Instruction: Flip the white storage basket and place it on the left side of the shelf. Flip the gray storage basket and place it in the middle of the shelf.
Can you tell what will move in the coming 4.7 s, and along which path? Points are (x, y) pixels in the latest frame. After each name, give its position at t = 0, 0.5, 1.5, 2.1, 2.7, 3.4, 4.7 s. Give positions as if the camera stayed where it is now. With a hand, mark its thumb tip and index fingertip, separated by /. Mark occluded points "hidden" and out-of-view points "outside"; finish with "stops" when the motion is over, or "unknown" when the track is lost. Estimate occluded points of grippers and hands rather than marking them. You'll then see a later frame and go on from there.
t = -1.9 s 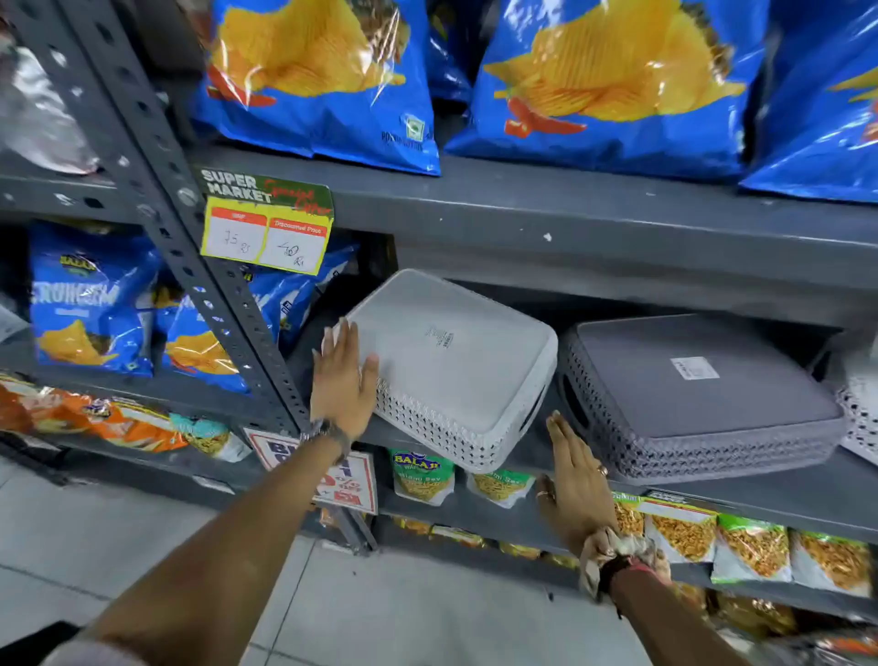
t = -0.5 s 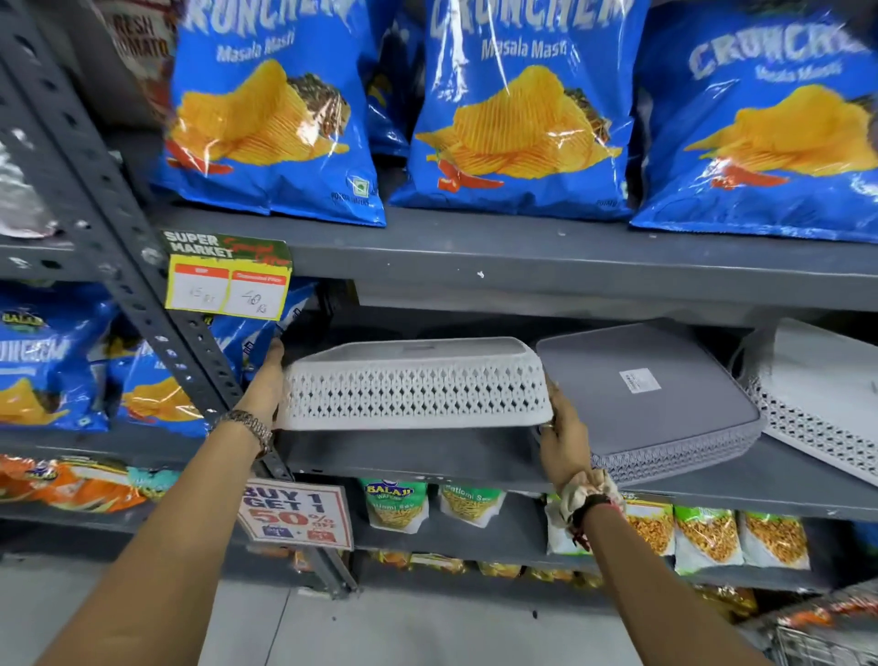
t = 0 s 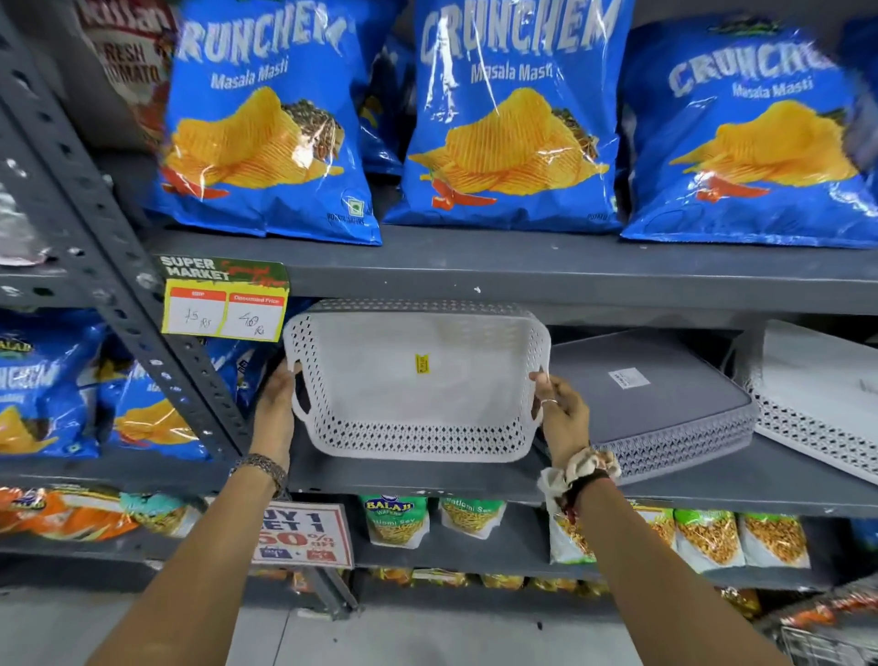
white storage basket: (417, 380) (413, 378) (414, 400) stops
gray storage basket: (645, 402) (645, 402) (645, 402) (645, 402) (646, 412) (656, 390) (621, 395)
left hand: (294, 372)/(297, 358) (297, 401)/(310, 376) (293, 400)/(290, 378) (586, 426)/(564, 405) (542, 444)/(538, 437) (557, 375)/(557, 361) (750, 381)/(748, 353)
right hand: (539, 383)/(527, 376) (526, 374)/(514, 365) (553, 394)/(541, 381) (802, 416)/(787, 428) (758, 396)/(731, 412) (769, 387)/(745, 362) outside

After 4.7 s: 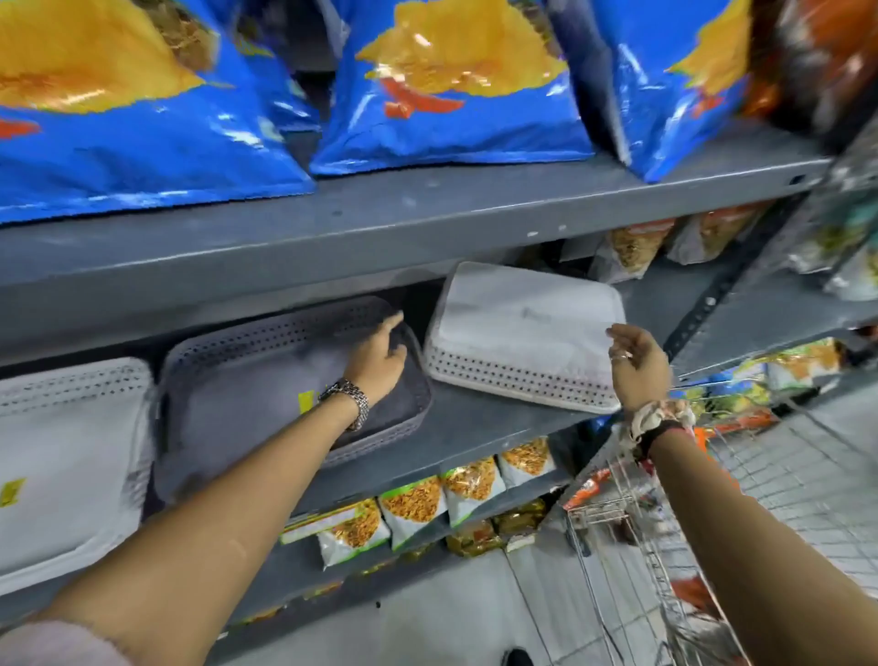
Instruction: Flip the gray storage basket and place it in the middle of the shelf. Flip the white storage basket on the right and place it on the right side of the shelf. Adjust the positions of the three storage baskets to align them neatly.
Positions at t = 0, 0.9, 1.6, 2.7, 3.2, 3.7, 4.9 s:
white storage basket: (62, 467) (62, 467) (62, 467) (62, 467) outside outside outside
gray storage basket: (288, 398) (288, 398) (288, 398) (287, 394) (309, 392) (306, 395) (307, 401)
white storage basket: (524, 338) (522, 320) (508, 338) (511, 346) (535, 337) (528, 338) (521, 340)
left hand: (397, 345)/(399, 312) (429, 270)/(428, 300) (426, 333)/(420, 306) (377, 317)/(364, 305) (97, 432)/(74, 418) (182, 419)/(146, 414) (162, 442)/(165, 417)
right hand: (618, 353)/(611, 332) (638, 358)/(635, 318) (619, 317)/(605, 295) (579, 289)/(587, 260) (438, 347)/(455, 333) (408, 368)/(428, 346) (419, 373)/(420, 350)

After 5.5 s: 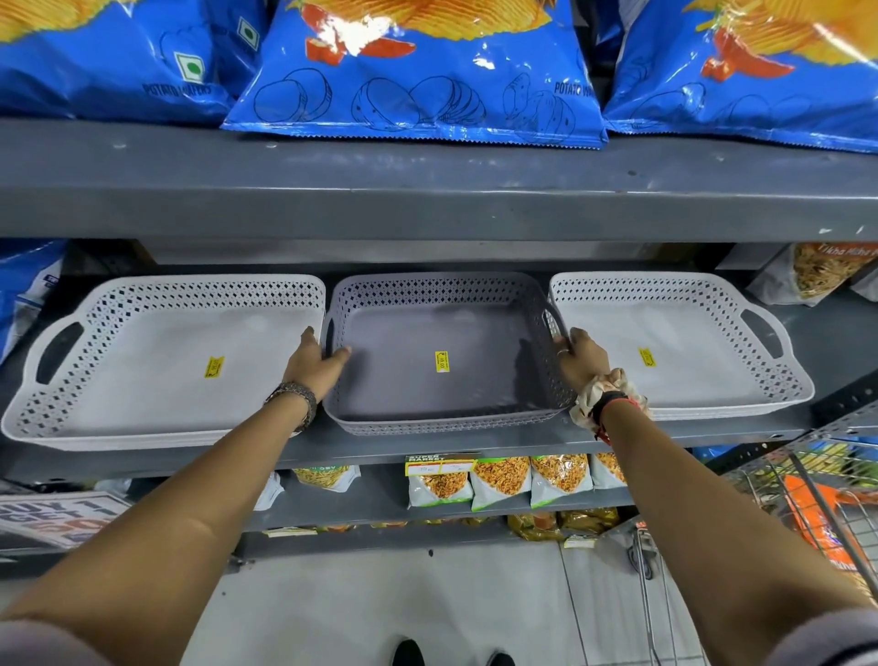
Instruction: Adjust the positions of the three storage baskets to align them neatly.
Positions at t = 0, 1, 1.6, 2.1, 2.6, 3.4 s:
white storage basket: (176, 361) (186, 348) (170, 376) stops
left hand: (342, 346)/(310, 328) (326, 345)/(321, 336) (322, 367)/(317, 353) (322, 374)/(316, 354) (321, 375)/(312, 346) (324, 373)/(313, 344)
right hand: (561, 342)/(566, 345) (559, 339)/(560, 341) (568, 359)/(565, 362) (568, 362)/(566, 366) (567, 368)/(565, 366) (567, 371)/(569, 364)

